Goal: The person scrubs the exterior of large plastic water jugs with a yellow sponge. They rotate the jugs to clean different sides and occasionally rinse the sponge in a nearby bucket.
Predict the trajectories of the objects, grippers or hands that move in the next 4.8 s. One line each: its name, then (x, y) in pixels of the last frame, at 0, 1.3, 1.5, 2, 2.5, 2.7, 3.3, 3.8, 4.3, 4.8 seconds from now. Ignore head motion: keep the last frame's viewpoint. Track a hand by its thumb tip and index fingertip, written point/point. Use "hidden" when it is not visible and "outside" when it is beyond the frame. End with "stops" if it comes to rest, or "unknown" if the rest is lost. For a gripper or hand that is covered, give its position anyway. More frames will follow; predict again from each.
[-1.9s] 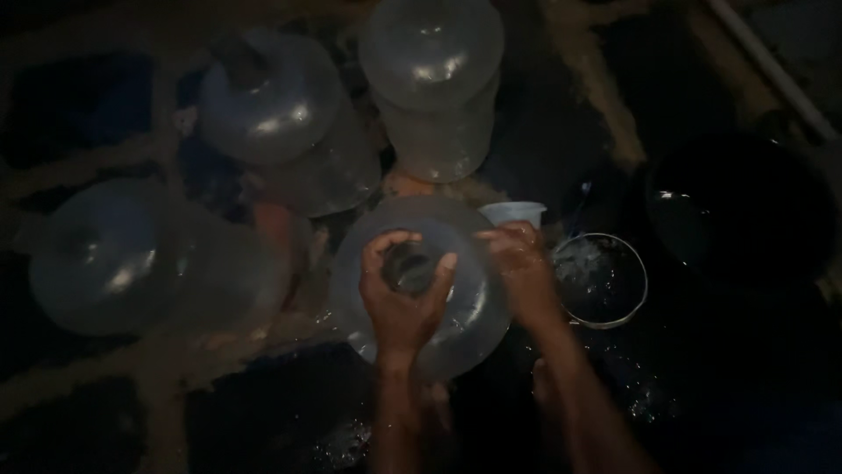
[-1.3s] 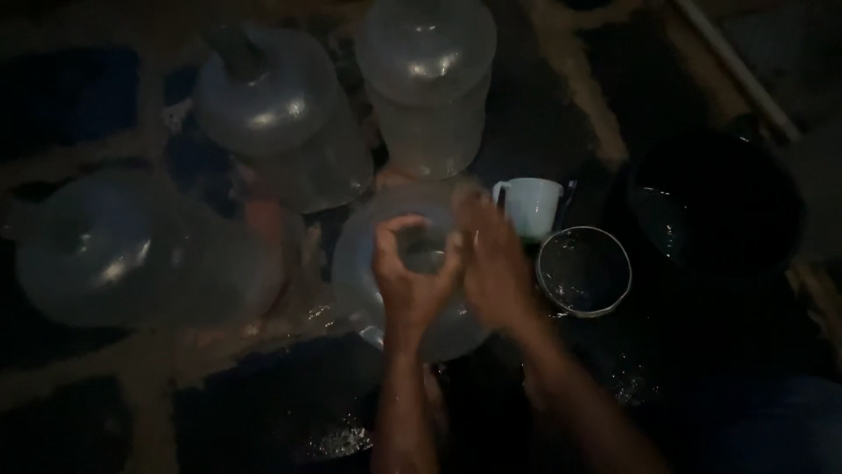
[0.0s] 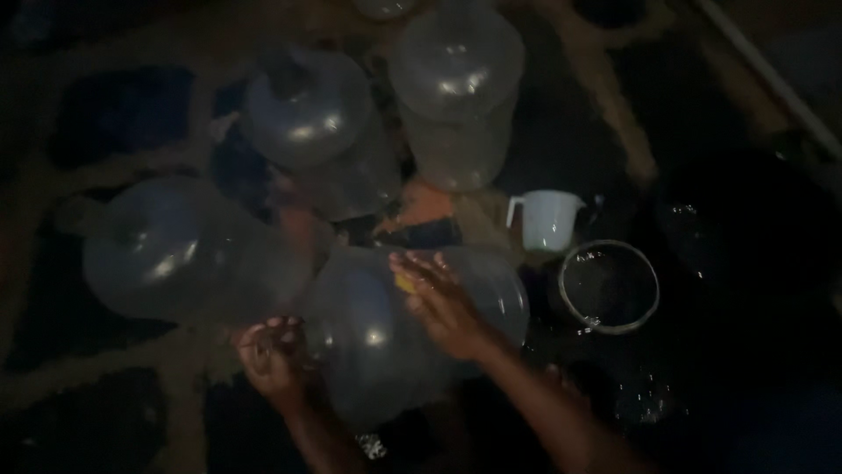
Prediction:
large clear plastic water jug: (408, 329) (457, 290) (454, 286) (465, 299) (471, 301) (460, 295) (472, 298) (477, 297) (494, 300) (483, 291)
yellow sponge: (408, 280) hidden hidden hidden (511, 244) (528, 275) (509, 224) (527, 315) (588, 294) hidden
left hand: (277, 345)/(265, 336) (478, 251)/(449, 233) (486, 263)/(459, 238) (484, 278)/(453, 253) (495, 279)/(471, 242) (488, 273)/(466, 241) (503, 278)/(482, 248) (503, 268)/(469, 241) (512, 274)/(477, 247) (500, 259)/(486, 241)
right hand: (429, 301)/(417, 278) (463, 310)/(467, 271) (491, 283)/(497, 250) (476, 332)/(475, 288) (525, 243)/(523, 238) (535, 259)/(531, 256) (513, 233)/(507, 226) (541, 327)/(540, 308) (582, 269)/(572, 262) (490, 230)/(480, 216)

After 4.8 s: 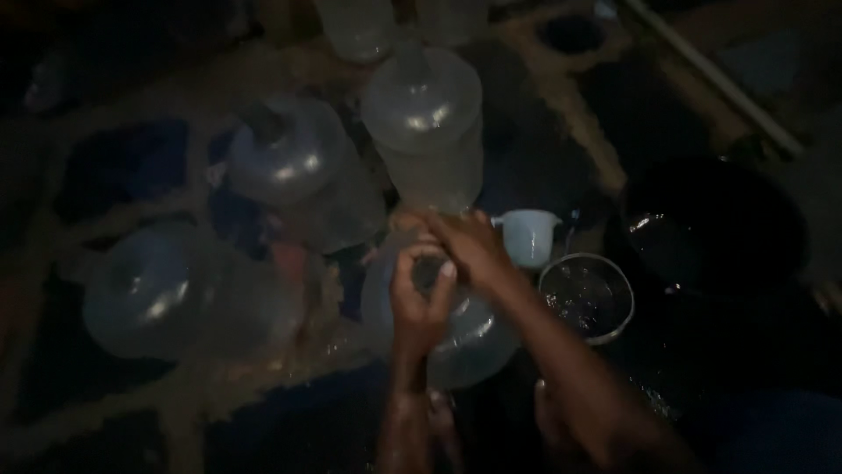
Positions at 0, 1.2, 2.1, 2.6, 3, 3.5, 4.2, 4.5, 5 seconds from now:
large clear plastic water jug: (441, 305) (399, 332) (419, 308) (428, 316) (425, 308) (427, 315) (432, 300) (437, 297) (433, 305)
yellow sponge: hidden (393, 308) hidden hidden (433, 370) (439, 324) (446, 268) (449, 246) (462, 344)
left hand: (449, 274)/(437, 258) (311, 348)/(293, 340) (418, 305)/(369, 270) (436, 296)/(401, 263) (437, 293)/(402, 261) (444, 292)/(406, 258) (440, 288)/(405, 257) (446, 287)/(411, 255) (455, 282)/(410, 246)
right hand: (445, 248)/(435, 235) (423, 319)/(417, 285) (599, 303)/(601, 299) (433, 260)/(423, 238) (445, 366)/(442, 324) (430, 260)/(424, 244) (581, 287)/(576, 293) (482, 276)/(466, 258) (477, 344)/(467, 319)

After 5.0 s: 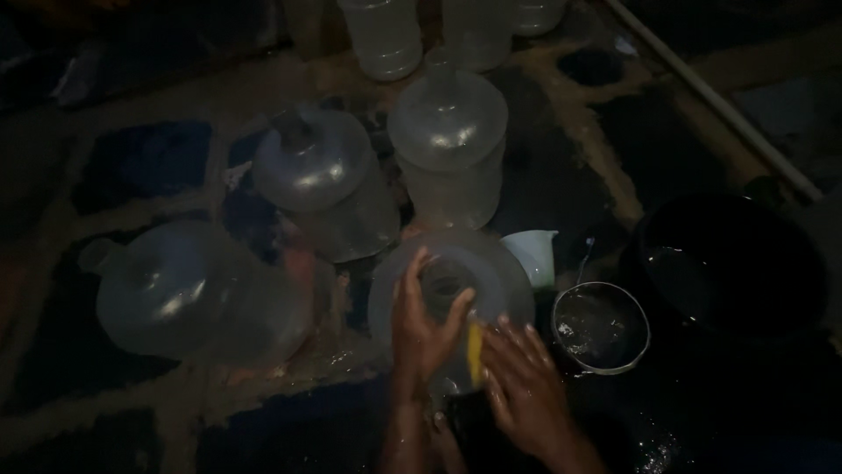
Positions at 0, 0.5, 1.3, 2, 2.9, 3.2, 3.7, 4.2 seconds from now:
large clear plastic water jug: (450, 311) (417, 335) (406, 338) (439, 303) (445, 341) (452, 311) (447, 301) (472, 330)
yellow sponge: (475, 353) (477, 284) (537, 296) (488, 280) (434, 266) (583, 296) (502, 272) (503, 249)
left hand: (477, 290)/(433, 250) (372, 339)/(346, 314) (341, 324)/(303, 309) (456, 295)/(426, 266) (486, 318)/(460, 282) (468, 288)/(435, 251) (455, 275)/(434, 245) (489, 307)/(471, 270)
right hand: (491, 354)/(482, 327) (493, 286)/(485, 271) (551, 298)/(549, 303) (510, 299)/(503, 299) (463, 261)/(448, 247) (579, 303)/(578, 291) (515, 286)/(507, 263) (498, 286)/(491, 259)

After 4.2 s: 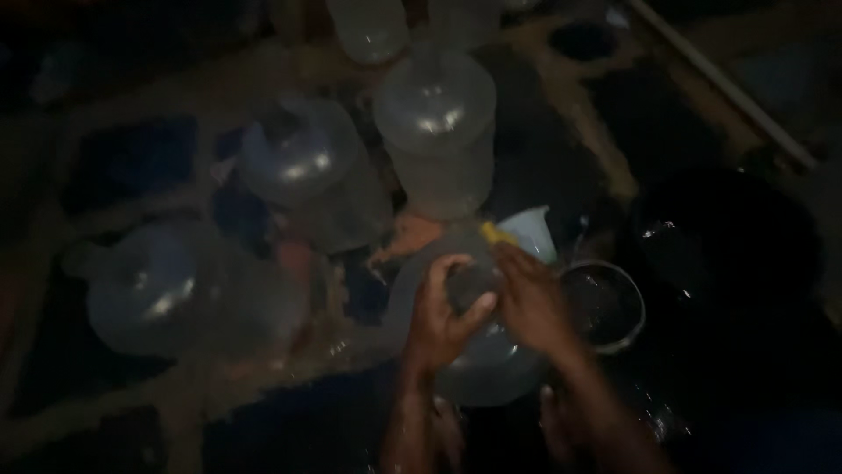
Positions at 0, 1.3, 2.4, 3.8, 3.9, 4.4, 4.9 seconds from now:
large clear plastic water jug: (467, 319) (434, 297) (448, 304) (458, 292) (457, 301) (455, 297) (451, 303)
yellow sponge: (496, 236) hidden hidden (555, 286) (547, 269) (518, 293) (495, 329)
left hand: (483, 294)/(464, 258) (432, 311)/(424, 267) (473, 300)/(445, 257) (467, 289)/(432, 250) (467, 288)/(434, 250) (468, 292)/(437, 257) (475, 294)/(441, 259)
right hand: (492, 273)/(484, 247) (494, 341)/(496, 338) (439, 236)/(434, 234) (551, 280)/(546, 282) (542, 263)/(533, 263) (527, 306)/(522, 292) (502, 318)/(501, 297)

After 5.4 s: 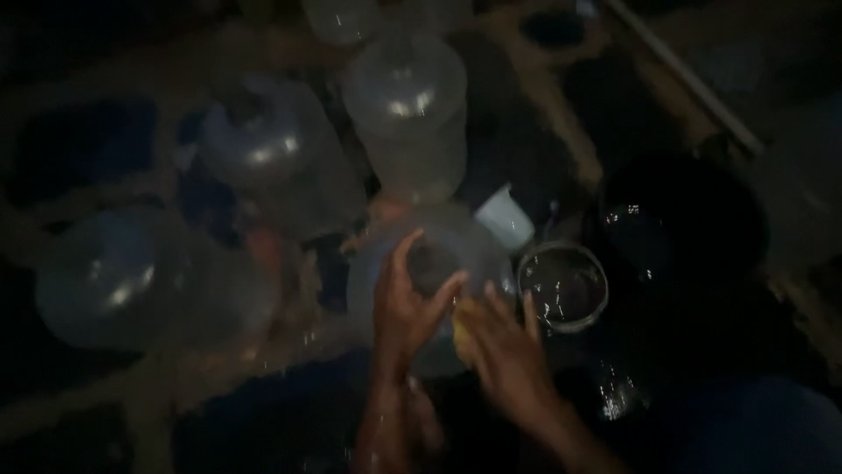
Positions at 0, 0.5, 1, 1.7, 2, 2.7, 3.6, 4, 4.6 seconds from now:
large clear plastic water jug: (432, 290) (342, 308) (446, 172) (280, 177) (262, 156) (400, 271) (414, 302) (386, 278) (394, 277)
yellow sponge: (463, 332) (551, 236) (732, 36) hidden hidden (565, 252) (339, 303) (362, 274) (383, 289)
left hand: (458, 274)/(416, 236) (224, 294)/(146, 248) (338, 306)/(321, 278) (345, 308)/(333, 286) (342, 325)/(331, 303) (318, 365)/(309, 342) (330, 285)/(315, 290) (348, 273)/(335, 258) (392, 278)/(376, 255)
right hand: (470, 328)/(461, 301) (512, 269)/(491, 271) (695, 47)/(669, 32) (439, 301)/(429, 297) (529, 259)/(540, 249) (549, 242)/(547, 244) (362, 333)/(360, 303) (377, 314)/(374, 283) (541, 330)/(550, 328)

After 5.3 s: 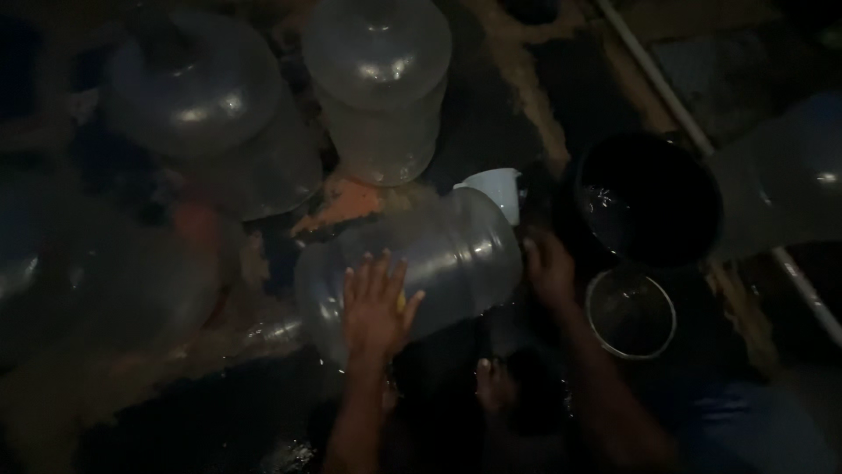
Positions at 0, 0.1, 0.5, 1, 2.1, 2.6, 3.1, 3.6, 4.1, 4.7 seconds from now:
large clear plastic water jug: (408, 270) (409, 270) (415, 261) (418, 250) (409, 266) (398, 275) (402, 273) (401, 250) (402, 256) (409, 273)
yellow sponge: (400, 302) (393, 294) (366, 262) (385, 242) (393, 284) (389, 255) (401, 258) (413, 262) (353, 248) (338, 282)
left hand: (426, 292)/(406, 259) (426, 294)/(410, 257) (378, 250)/(340, 232) (392, 255)/(361, 230) (405, 288)/(375, 252) (406, 260)/(376, 246) (367, 244)/(333, 233) (402, 278)/(377, 235) (401, 300)/(350, 246) (416, 349)/(377, 316)
right hand: (526, 245)/(533, 229) (501, 222)/(508, 202) (460, 236)/(483, 211) (474, 261)/(492, 237) (508, 353)/(481, 336) (441, 287)/(452, 250) (448, 304)/(471, 274) (425, 301)/(428, 270) (371, 292)/(371, 246) (360, 324)/(359, 281)

